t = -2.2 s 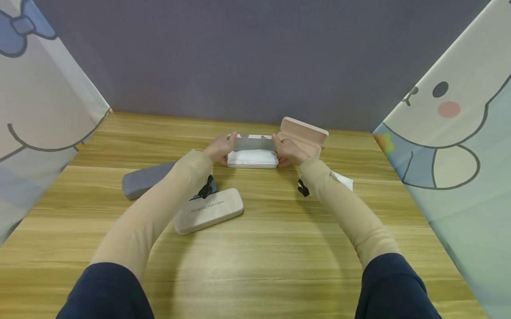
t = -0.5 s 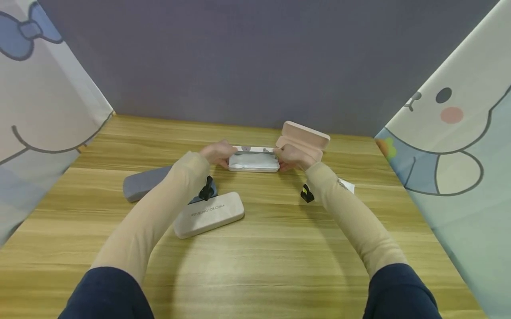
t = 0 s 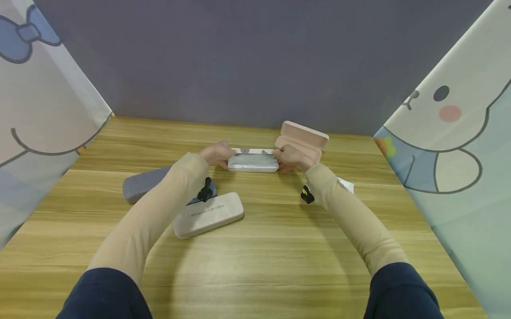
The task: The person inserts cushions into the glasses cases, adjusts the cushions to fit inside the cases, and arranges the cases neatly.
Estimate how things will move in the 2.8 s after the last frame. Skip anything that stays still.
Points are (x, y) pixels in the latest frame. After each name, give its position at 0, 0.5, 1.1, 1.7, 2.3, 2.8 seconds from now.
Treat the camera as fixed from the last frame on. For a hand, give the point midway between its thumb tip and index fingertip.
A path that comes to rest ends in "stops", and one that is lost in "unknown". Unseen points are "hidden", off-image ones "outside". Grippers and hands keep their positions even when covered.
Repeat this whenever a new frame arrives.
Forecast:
white glasses case with bear pattern: (253, 160) (253, 161) (253, 160) (253, 161) (254, 161) (242, 157)
left hand: (230, 149) (228, 150) (226, 149) (230, 162) (229, 166) (218, 159)
right hand: (272, 155) (273, 156) (274, 160) (275, 166) (274, 169) (263, 163)

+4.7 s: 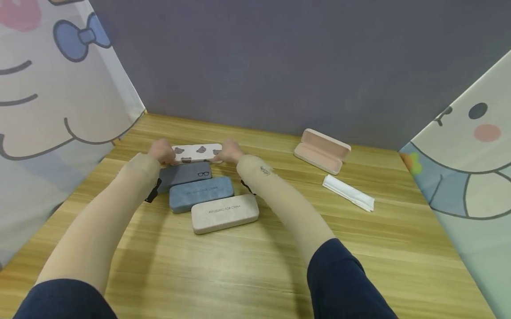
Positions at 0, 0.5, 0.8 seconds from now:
white glasses case with bear pattern: (196, 153) (208, 153) (208, 153)
left hand: (166, 160) (194, 139) (233, 127)
right hand: (215, 157) (256, 137) (288, 126)

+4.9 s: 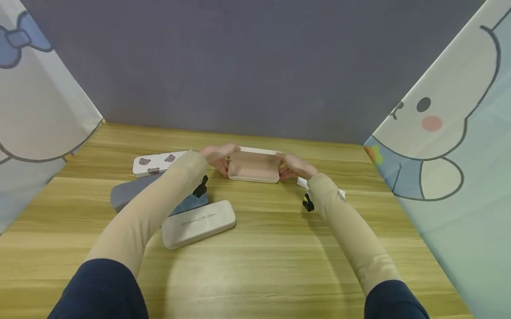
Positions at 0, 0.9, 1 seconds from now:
left hand: (235, 150) (239, 121) (246, 116)
right hand: (277, 159) (291, 146) (296, 142)

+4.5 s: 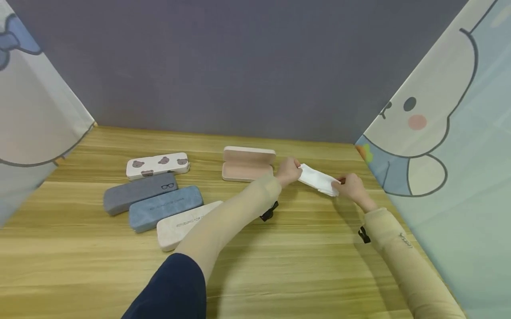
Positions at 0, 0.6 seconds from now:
folded white cloth cushion: (319, 180) (304, 159)
left hand: (301, 169) (285, 148)
right hand: (337, 184) (324, 162)

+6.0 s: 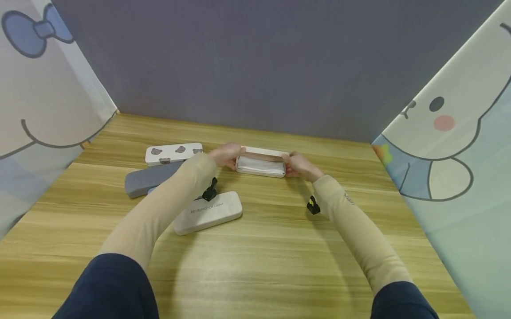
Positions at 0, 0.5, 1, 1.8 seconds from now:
left hand: (242, 150) (240, 152) (239, 154) (234, 163)
right hand: (285, 156) (284, 160) (282, 166) (281, 170)

